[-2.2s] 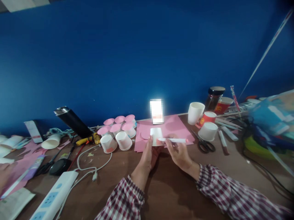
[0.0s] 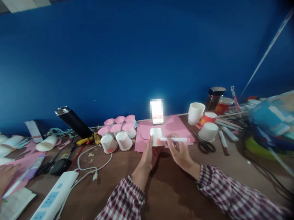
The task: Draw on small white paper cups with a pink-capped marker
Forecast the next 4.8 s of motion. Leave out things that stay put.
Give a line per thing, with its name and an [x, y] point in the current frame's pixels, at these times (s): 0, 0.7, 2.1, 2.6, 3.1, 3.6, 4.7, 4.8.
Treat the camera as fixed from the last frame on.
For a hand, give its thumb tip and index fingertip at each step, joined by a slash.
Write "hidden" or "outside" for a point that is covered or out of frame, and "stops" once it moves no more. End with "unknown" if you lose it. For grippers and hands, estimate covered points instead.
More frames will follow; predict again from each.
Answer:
right hand: [168, 139]/[165, 139] [168, 138]/[166, 141] [174, 132]/[174, 139] [173, 132]/[174, 139] [170, 133]/[170, 138] [168, 134]/[169, 137] [166, 136]/[167, 140] [166, 137]/[168, 141]

